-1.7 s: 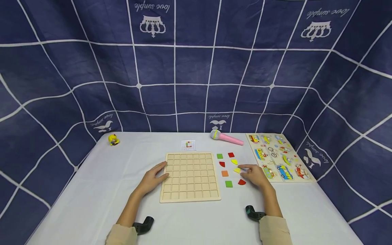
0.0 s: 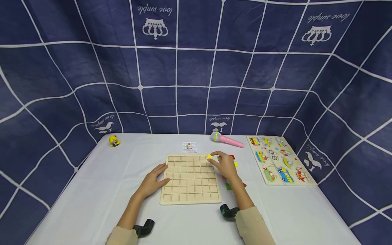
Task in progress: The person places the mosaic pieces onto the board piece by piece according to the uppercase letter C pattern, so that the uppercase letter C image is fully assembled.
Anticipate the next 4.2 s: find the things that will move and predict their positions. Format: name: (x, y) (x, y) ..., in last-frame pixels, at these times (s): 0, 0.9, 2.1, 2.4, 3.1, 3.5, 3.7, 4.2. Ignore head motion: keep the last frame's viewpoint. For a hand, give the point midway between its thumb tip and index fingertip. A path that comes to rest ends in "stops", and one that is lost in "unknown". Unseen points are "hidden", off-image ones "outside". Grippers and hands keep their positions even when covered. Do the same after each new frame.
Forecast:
yellow quarter-circle piece: (209, 157) (196, 162) stops
red square piece: (233, 157) (233, 157) (233, 157) (233, 157) (231, 157) (223, 151) (210, 150) (192, 160)
right hand: (207, 159) (193, 165) (219, 152) (231, 153) (232, 159) (223, 153) (210, 152) (191, 162)

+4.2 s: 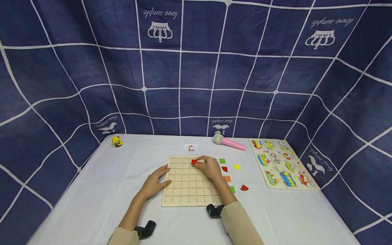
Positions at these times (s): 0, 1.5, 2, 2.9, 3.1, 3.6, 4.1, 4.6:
yellow quarter-circle piece: (237, 167) hidden (237, 167) (238, 167) (238, 167) (237, 166) (233, 163) (205, 160)
right hand: (193, 163) (228, 164) (235, 168) (239, 172) (239, 170) (237, 169) (233, 166) (205, 161)

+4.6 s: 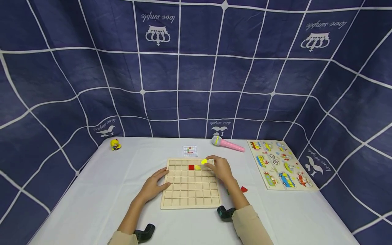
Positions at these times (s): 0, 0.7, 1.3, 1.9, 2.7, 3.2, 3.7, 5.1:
yellow quarter-circle piece: (204, 161) (185, 167) stops
green square piece: (221, 162) (221, 162) (221, 162) (221, 162) (220, 160) (202, 159) (186, 170) (184, 173)
right hand: (203, 163) (183, 168) (187, 165) (219, 159) (219, 162) (201, 161) (185, 172) (219, 177)

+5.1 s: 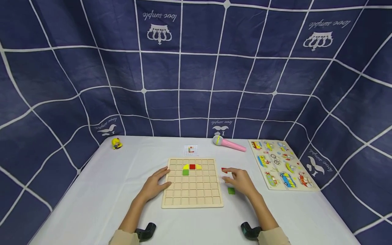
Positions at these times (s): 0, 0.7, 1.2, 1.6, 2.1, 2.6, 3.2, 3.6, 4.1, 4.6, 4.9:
green square piece: (232, 191) (231, 190) (230, 186) (216, 172) (189, 173) (185, 178) stops
red quarter-circle piece: (224, 170) (224, 170) (224, 170) (224, 170) (224, 170) (224, 170) (224, 170) (224, 170) (225, 169) (218, 164) (204, 167)
right hand: (220, 177) (232, 193) (231, 190) (217, 175) (189, 176) (184, 181) (207, 171) (224, 170) (225, 173) (218, 168) (204, 170)

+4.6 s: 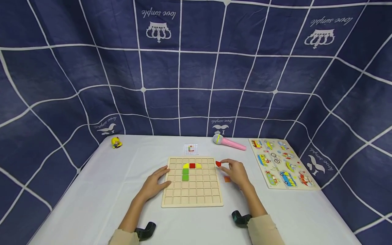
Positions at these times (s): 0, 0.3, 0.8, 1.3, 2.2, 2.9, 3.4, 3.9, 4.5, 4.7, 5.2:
red quarter-circle piece: (218, 163) (204, 166) (186, 183) stops
orange square piece: (227, 179) (227, 179) (227, 179) (227, 179) (227, 179) (226, 178) (212, 174) (195, 183) stops
right hand: (218, 167) (204, 169) (185, 186) (183, 187) (223, 176) (227, 181) (212, 177) (194, 186) (193, 186) (201, 185) (236, 187)

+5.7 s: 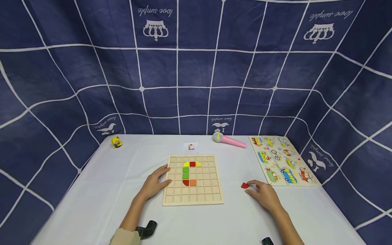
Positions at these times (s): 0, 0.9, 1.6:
red quarter-circle piece: (245, 185) (231, 175) (202, 180)
right hand: (245, 191) (229, 179) (199, 183)

